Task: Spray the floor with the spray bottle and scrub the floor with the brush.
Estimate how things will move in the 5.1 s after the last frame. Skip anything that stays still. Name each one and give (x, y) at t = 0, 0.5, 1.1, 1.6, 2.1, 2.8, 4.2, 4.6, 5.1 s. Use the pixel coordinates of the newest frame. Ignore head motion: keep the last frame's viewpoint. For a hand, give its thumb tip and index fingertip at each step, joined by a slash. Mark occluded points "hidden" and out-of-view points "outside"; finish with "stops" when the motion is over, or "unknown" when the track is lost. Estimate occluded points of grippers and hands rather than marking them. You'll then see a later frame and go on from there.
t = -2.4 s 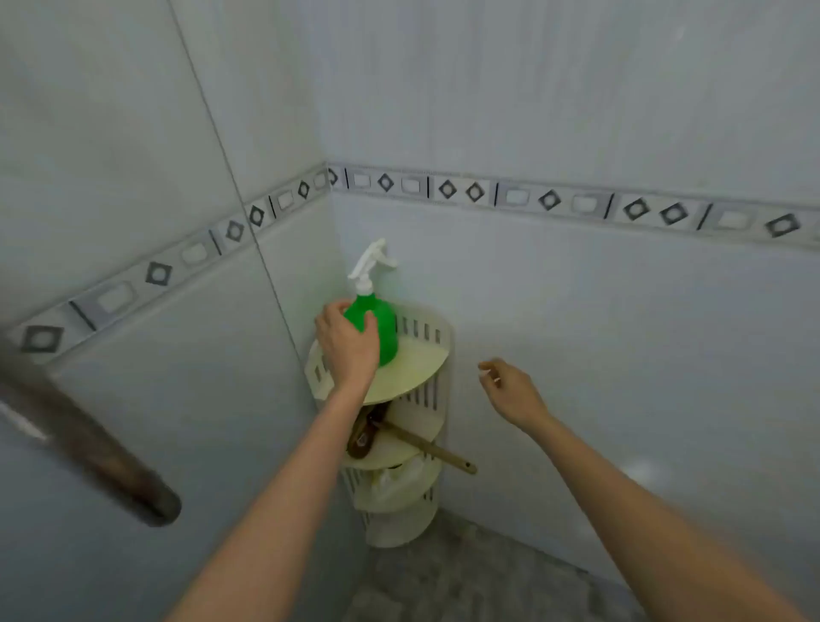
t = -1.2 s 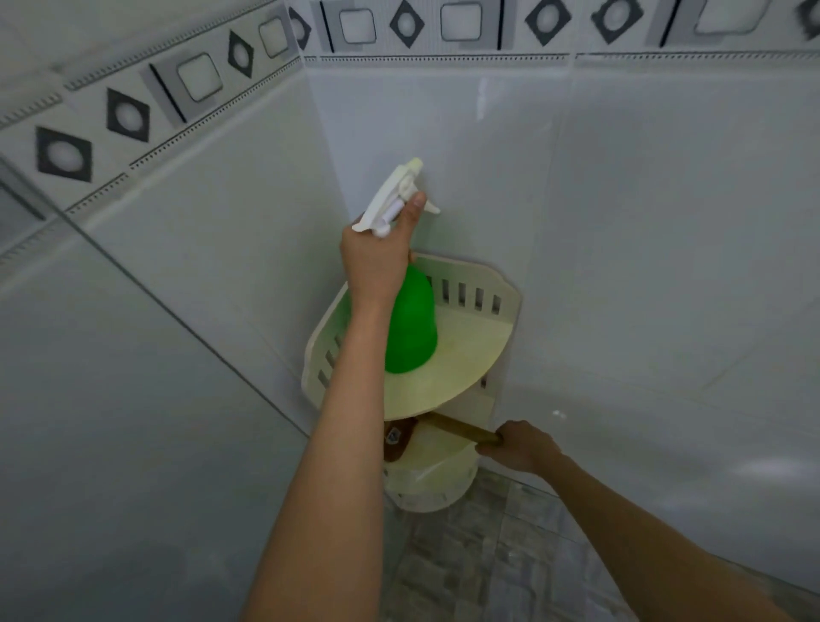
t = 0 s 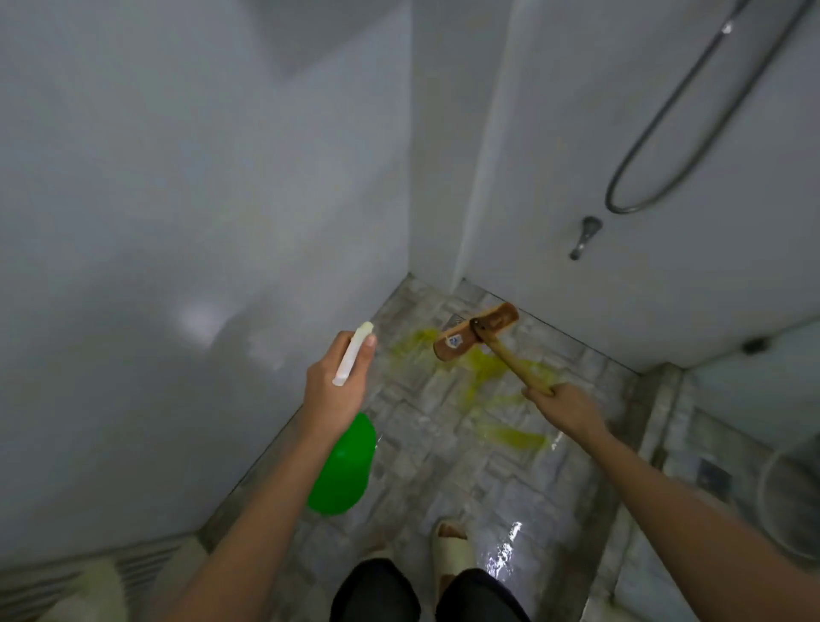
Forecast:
green spray bottle with white trigger: (343, 445) (411, 427) (415, 441) (417, 439) (436, 439) (451, 443) (386, 412) (381, 411) (374, 424)
wooden scrub brush with handle: (487, 337) (521, 349) (520, 368) (529, 371) (551, 388) (574, 414) (449, 358) (435, 362) (433, 363)
left hand: (368, 334)/(371, 348) (452, 380)/(450, 388) (449, 397)/(442, 412) (453, 393)/(447, 410) (480, 400)/(472, 414) (496, 404)/(488, 421) (393, 361)/(398, 375) (380, 369)/(388, 381) (381, 371)/(388, 387)
right hand: (523, 386)/(545, 414) (525, 383)/(527, 400) (525, 397)/(525, 411) (532, 400)/(530, 413) (550, 418)/(547, 431) (570, 444)/(565, 456) (463, 381)/(467, 394) (453, 379)/(459, 392) (452, 375)/(460, 388)

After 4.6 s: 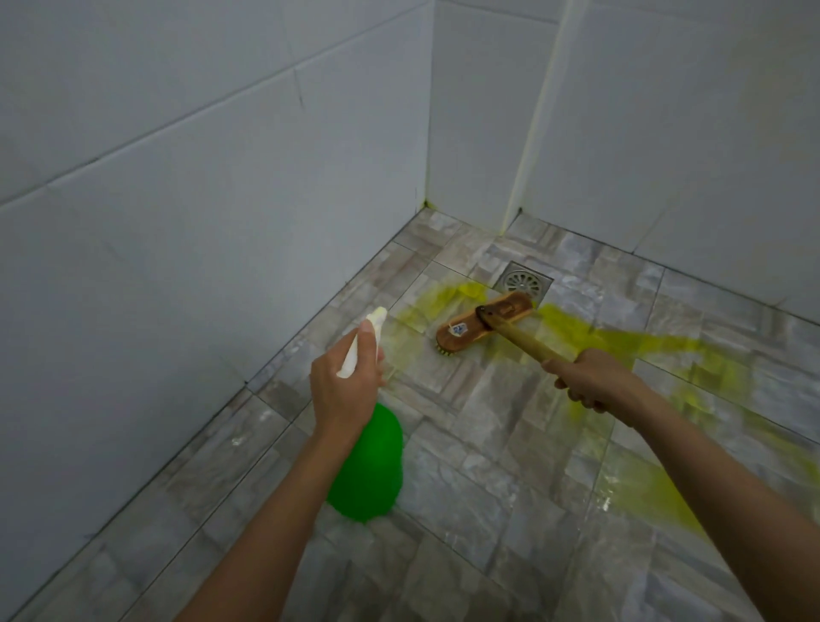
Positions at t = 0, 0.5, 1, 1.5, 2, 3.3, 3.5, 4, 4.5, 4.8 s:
green spray bottle with white trigger: (368, 439) (348, 477) (340, 481) (346, 469) (356, 451) (329, 426) (323, 423) (322, 392) (334, 373) (334, 368)
wooden scrub brush with handle: (495, 323) (492, 324) (488, 323) (487, 322) (486, 319) (410, 292) (437, 311) (428, 258) (437, 239) (432, 227)
left hand: (364, 318)/(386, 356) (367, 329)/(386, 375) (365, 327)/(374, 375) (371, 326)/(383, 371) (394, 313)/(401, 354) (347, 289)/(362, 331) (335, 286)/(356, 329) (326, 271)/(355, 301) (328, 256)/(356, 267) (330, 254)/(355, 261)
right hand: (541, 360)/(559, 391) (541, 352)/(562, 381) (536, 347)/(520, 321) (534, 345)/(519, 322) (523, 344)/(521, 331) (446, 307)/(419, 291) (474, 308)/(450, 303) (462, 270)/(449, 263) (467, 246)/(464, 246) (455, 232)/(448, 233)

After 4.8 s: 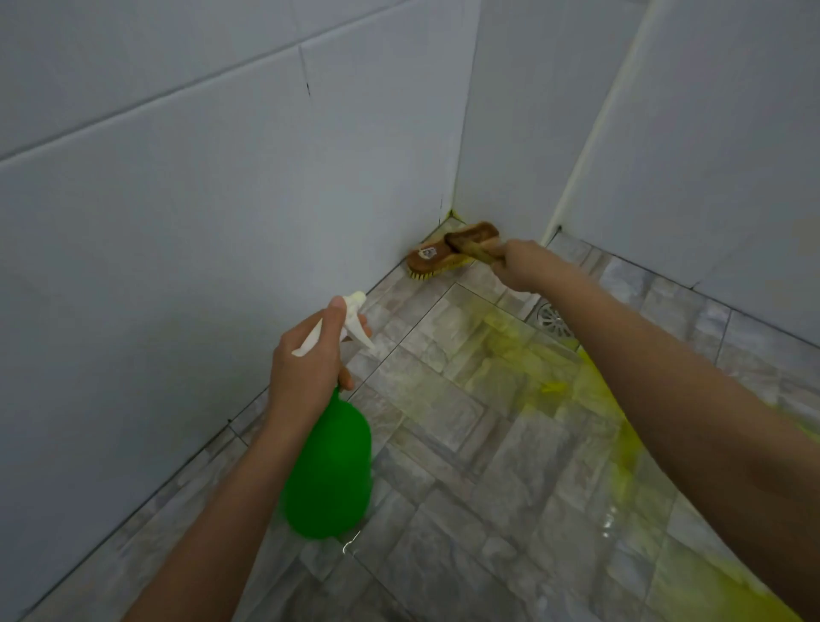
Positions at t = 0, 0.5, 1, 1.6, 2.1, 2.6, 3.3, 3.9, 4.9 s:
green spray bottle with white trigger: (331, 442) (331, 447) (337, 465) (319, 478) (271, 505) (288, 469) (306, 451) (310, 457) (254, 551)
wooden scrub brush with handle: (461, 249) (473, 280) (477, 303) (483, 328) (408, 339) (420, 277) (446, 253) (438, 255) (423, 376)
left hand: (335, 292)/(367, 299) (349, 309)/(364, 327) (355, 316)/(375, 335) (328, 324)/(349, 347) (289, 344)/(308, 362) (298, 316)/(320, 333) (320, 312)/(338, 327) (328, 325)/(342, 328) (269, 382)/(292, 379)
right hand: (489, 257)/(479, 255) (515, 286)/(495, 279) (515, 307)/(508, 309) (531, 327)/(512, 323) (454, 339)/(442, 333) (466, 284)/(447, 274) (482, 259)/(481, 256) (469, 261)/(468, 260) (469, 369)/(451, 367)

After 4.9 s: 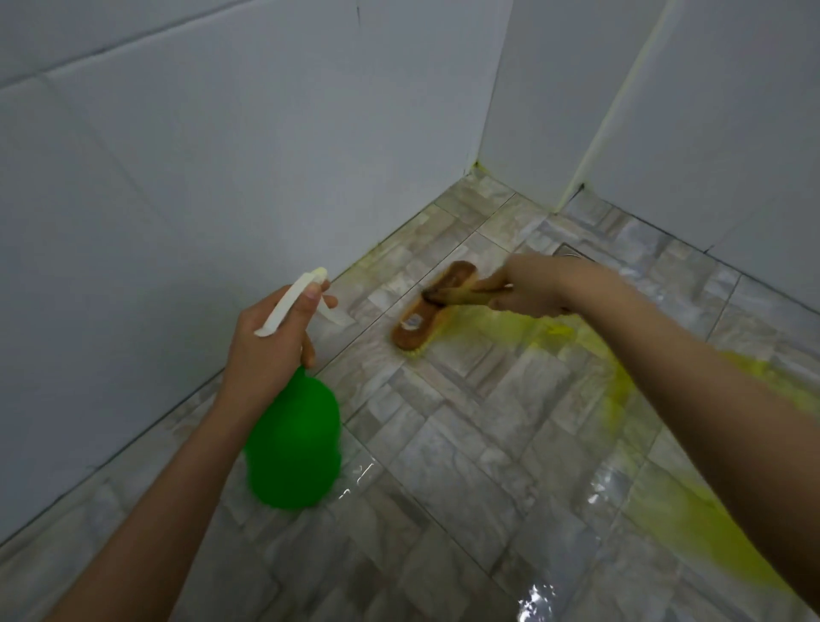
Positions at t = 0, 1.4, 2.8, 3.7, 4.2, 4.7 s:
green spray bottle with white trigger: (295, 417) (276, 500) (412, 459) (498, 523) (494, 481) (498, 457)
wooden scrub brush with handle: (442, 300) (437, 390) (575, 301) (812, 455) (740, 469) (722, 431)
left hand: (311, 283)/(330, 283) (304, 348)/(323, 342) (503, 342)/(488, 370) (614, 400)/(585, 453) (605, 349)/(579, 400) (611, 327)/(579, 381)
right hand: (485, 295)/(467, 295) (487, 446)/(461, 389) (605, 335)/(580, 292) outside (799, 564)/(788, 506) (808, 463)/(777, 443)

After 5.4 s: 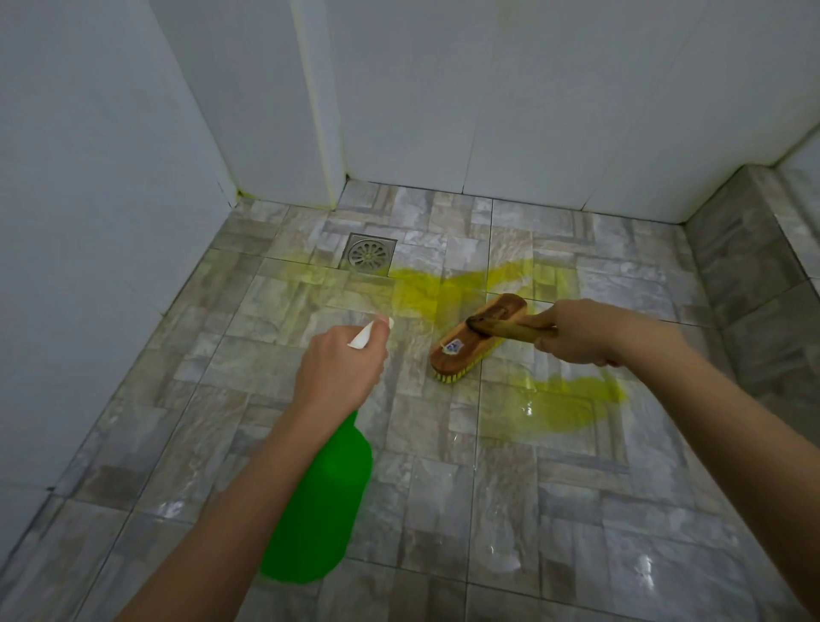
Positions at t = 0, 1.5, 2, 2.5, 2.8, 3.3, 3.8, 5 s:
green spray bottle with white trigger: (328, 477) (304, 416) (285, 408) (259, 429) (267, 440) (344, 487) (401, 527) (429, 511)
wooden scrub brush with handle: (486, 332) (428, 276) (399, 251) (397, 268) (409, 278) (544, 364) (640, 462) (606, 392)
left hand: (382, 307)/(385, 363) (320, 273)/(325, 318) (293, 267)/(309, 301) (282, 277)/(296, 305) (293, 290)/(304, 317) (385, 331)/(395, 344) (482, 377)/(477, 409) (537, 373)/(520, 427)
right hand: (536, 335)/(510, 323) (462, 272)/(457, 267) (439, 250)/(429, 244) (433, 270)/(428, 266) (441, 278)/(434, 274) (615, 387)/(585, 362) (714, 489)/(673, 454) (667, 429)/(643, 394)

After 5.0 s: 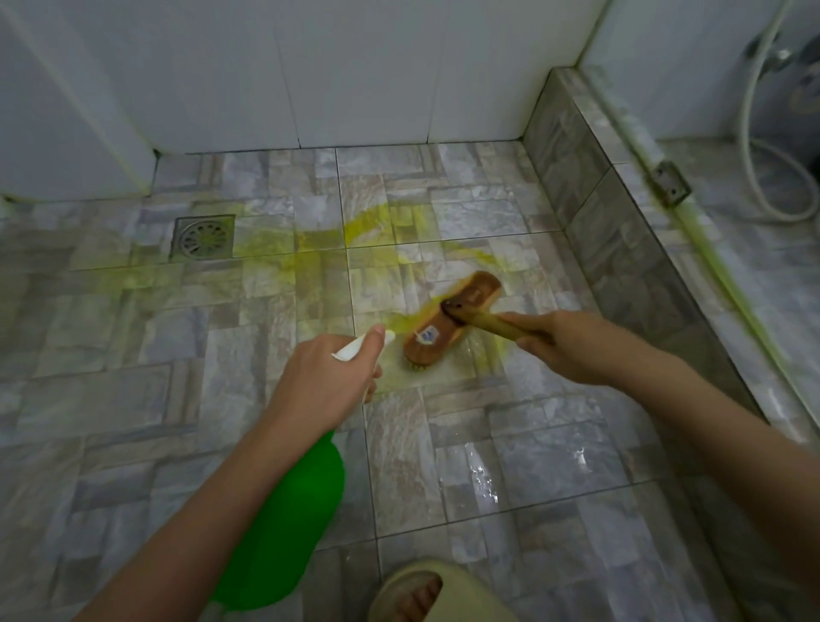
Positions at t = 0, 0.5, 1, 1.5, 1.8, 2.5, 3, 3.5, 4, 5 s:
green spray bottle with white trigger: (293, 494) (286, 455) (258, 411) (288, 397) (298, 395) (316, 354) (251, 342) (214, 363) (196, 364) (128, 401)
wooden scrub brush with handle: (461, 315) (484, 340) (440, 261) (442, 232) (470, 237) (457, 212) (389, 199) (397, 215) (314, 211) (251, 230)
left hand: (379, 318)/(378, 376) (347, 286)/(347, 343) (354, 250)/(349, 307) (342, 230)/(361, 261) (350, 224)/(366, 261) (361, 199)/(367, 234) (306, 175)/(319, 218) (262, 199)/(280, 239) (206, 206)/(232, 223) (93, 236)/(137, 258)
right hand: (515, 334)/(494, 308) (530, 349)/(511, 334) (473, 276)/(466, 263) (470, 242)/(464, 234) (497, 250)/(491, 246) (484, 229)/(471, 219) (431, 204)/(413, 193) (442, 202)/(427, 201) (360, 206)/(342, 198) (295, 221)/(279, 213)

